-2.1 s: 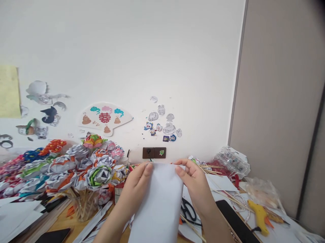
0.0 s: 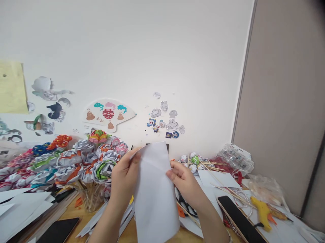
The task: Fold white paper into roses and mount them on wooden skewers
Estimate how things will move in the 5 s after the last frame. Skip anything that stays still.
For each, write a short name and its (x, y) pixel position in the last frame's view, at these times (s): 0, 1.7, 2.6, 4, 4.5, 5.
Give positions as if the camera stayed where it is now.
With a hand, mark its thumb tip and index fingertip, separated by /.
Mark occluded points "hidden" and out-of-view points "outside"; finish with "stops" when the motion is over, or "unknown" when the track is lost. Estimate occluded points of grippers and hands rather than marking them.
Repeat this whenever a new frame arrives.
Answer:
folded white paper sheet: (155, 189) (153, 154) (160, 164) (172, 154) stops
left hand: (139, 153)/(143, 149) (152, 152)/(154, 155) (159, 157)/(161, 159) (175, 168)/(173, 186) (167, 160)/(169, 167) (172, 166)/(173, 186)
right hand: (166, 169)/(160, 167) (175, 166)/(170, 171) (174, 165)/(168, 165) (182, 162)/(177, 159) (177, 164)/(174, 159) (177, 167)/(173, 163)

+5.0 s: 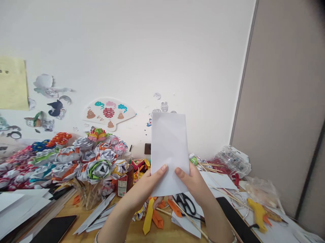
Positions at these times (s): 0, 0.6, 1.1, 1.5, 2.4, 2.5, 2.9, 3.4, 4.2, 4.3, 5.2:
folded white paper sheet: (170, 153) (164, 151) (160, 149) (161, 149) (165, 143) (168, 144) (168, 152) (162, 148) (159, 152) (156, 150) (150, 155)
left hand: (171, 165)/(171, 184) (166, 162)/(171, 172) (164, 160)/(166, 177) (164, 159)/(165, 176) (160, 159)/(159, 146) (163, 159)/(159, 146) (162, 155)/(159, 148) (171, 161)/(158, 147) (167, 161)/(164, 146) (164, 160)/(164, 148) (143, 158)/(164, 153)
right hand: (175, 166)/(172, 162) (175, 163)/(174, 162) (175, 163)/(174, 170) (175, 163)/(171, 167) (165, 168)/(158, 154) (167, 166)/(158, 156) (177, 162)/(172, 159) (176, 164)/(169, 160) (167, 169)/(164, 152) (162, 173)/(158, 155) (153, 178)/(151, 157)

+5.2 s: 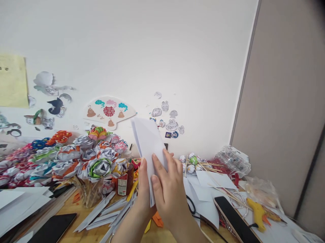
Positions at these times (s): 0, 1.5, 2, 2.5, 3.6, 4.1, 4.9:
folded white paper sheet: (151, 154) (153, 150) (186, 169) (188, 170) (186, 175) (183, 178) (181, 180)
left hand: (144, 157)/(165, 152) (161, 158)/(163, 159) (188, 178)/(193, 186) (187, 179)/(196, 187) (178, 175)/(183, 171) (176, 166)/(179, 162) (171, 161)/(175, 163)
right hand: (154, 176)/(152, 156) (166, 172)/(159, 169) (194, 151)/(196, 149) (197, 151)/(197, 152) (195, 153)/(197, 153) (191, 154)/(191, 153) (191, 155)/(191, 152)

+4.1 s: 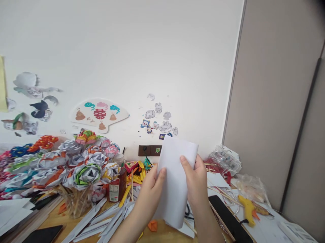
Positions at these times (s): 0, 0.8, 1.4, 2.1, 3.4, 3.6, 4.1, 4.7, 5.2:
folded white paper sheet: (175, 180) (172, 183) (173, 183) (175, 184) (168, 191) (168, 193) (164, 190) (152, 181) (142, 172)
left hand: (168, 168)/(171, 164) (162, 164)/(167, 165) (159, 166)/(163, 175) (162, 166)/(168, 168) (158, 167)/(156, 177) (159, 168)/(157, 177) (154, 164)/(153, 174) (143, 157)/(145, 166) (124, 154)/(129, 161)
right hand: (182, 156)/(183, 154) (182, 156)/(182, 154) (186, 155)/(181, 156) (186, 154)/(184, 163) (183, 155)/(176, 162) (187, 155)/(181, 167) (186, 156)/(188, 174) (167, 166)/(175, 179) (149, 176)/(158, 191)

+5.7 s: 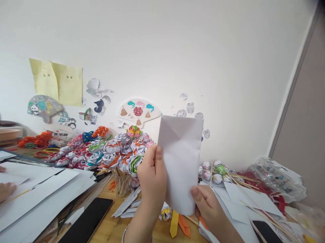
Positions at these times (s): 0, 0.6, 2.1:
left hand: (159, 149)/(162, 162) (149, 151)/(156, 152) (158, 151)/(164, 160)
right hand: (192, 185)/(198, 205) (189, 194)/(192, 212) (195, 195)/(202, 215)

